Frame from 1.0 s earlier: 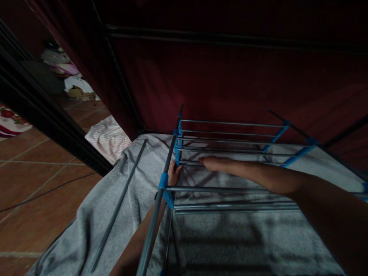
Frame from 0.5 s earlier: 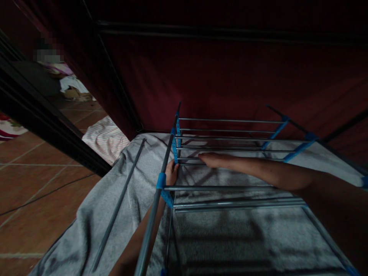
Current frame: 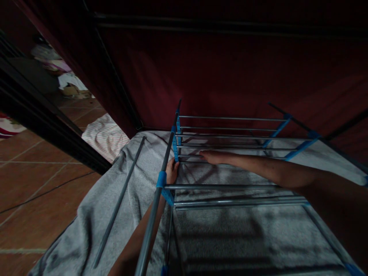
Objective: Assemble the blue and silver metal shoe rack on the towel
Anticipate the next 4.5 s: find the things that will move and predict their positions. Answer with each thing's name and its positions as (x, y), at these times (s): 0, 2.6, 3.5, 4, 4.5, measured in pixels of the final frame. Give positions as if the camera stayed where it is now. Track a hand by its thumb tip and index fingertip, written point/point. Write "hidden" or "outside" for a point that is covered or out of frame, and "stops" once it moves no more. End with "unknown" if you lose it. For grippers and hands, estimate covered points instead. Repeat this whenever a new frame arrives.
blue and silver metal shoe rack: (236, 176) (226, 179) (221, 175) (220, 174) (223, 177)
right hand: (200, 159)/(197, 159) (181, 157)/(183, 161) stops

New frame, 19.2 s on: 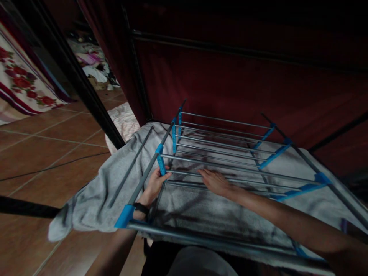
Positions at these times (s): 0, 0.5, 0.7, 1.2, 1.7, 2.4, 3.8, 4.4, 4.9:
left hand: (170, 175)/(167, 170) (171, 171)/(169, 167) (170, 170)/(169, 166) (170, 166)/(170, 166) (170, 166)/(171, 169) (172, 163)/(170, 166) stops
right hand: (204, 179)/(198, 173) (202, 178)/(199, 178) (202, 177)/(199, 177) (203, 175)/(199, 174) (202, 176)/(198, 174) (189, 174)/(190, 172) (191, 174)/(195, 172) (191, 173)/(194, 174) (193, 176)/(189, 171)

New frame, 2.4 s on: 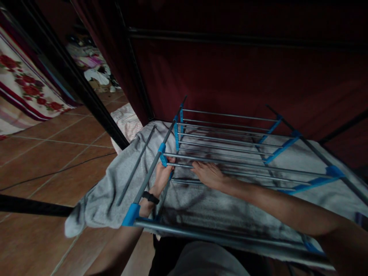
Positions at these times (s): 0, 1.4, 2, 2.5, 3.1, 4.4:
left hand: (175, 160)/(173, 164) (175, 158)/(173, 164) (176, 158)/(174, 163) (175, 160)/(173, 162) (173, 181)/(172, 172) (174, 170)/(174, 173)
right hand: (193, 171)/(194, 169) (195, 170)/(198, 169) (195, 169)/(198, 170) (197, 172)/(193, 168) (205, 184)/(204, 184) (201, 178)/(202, 179)

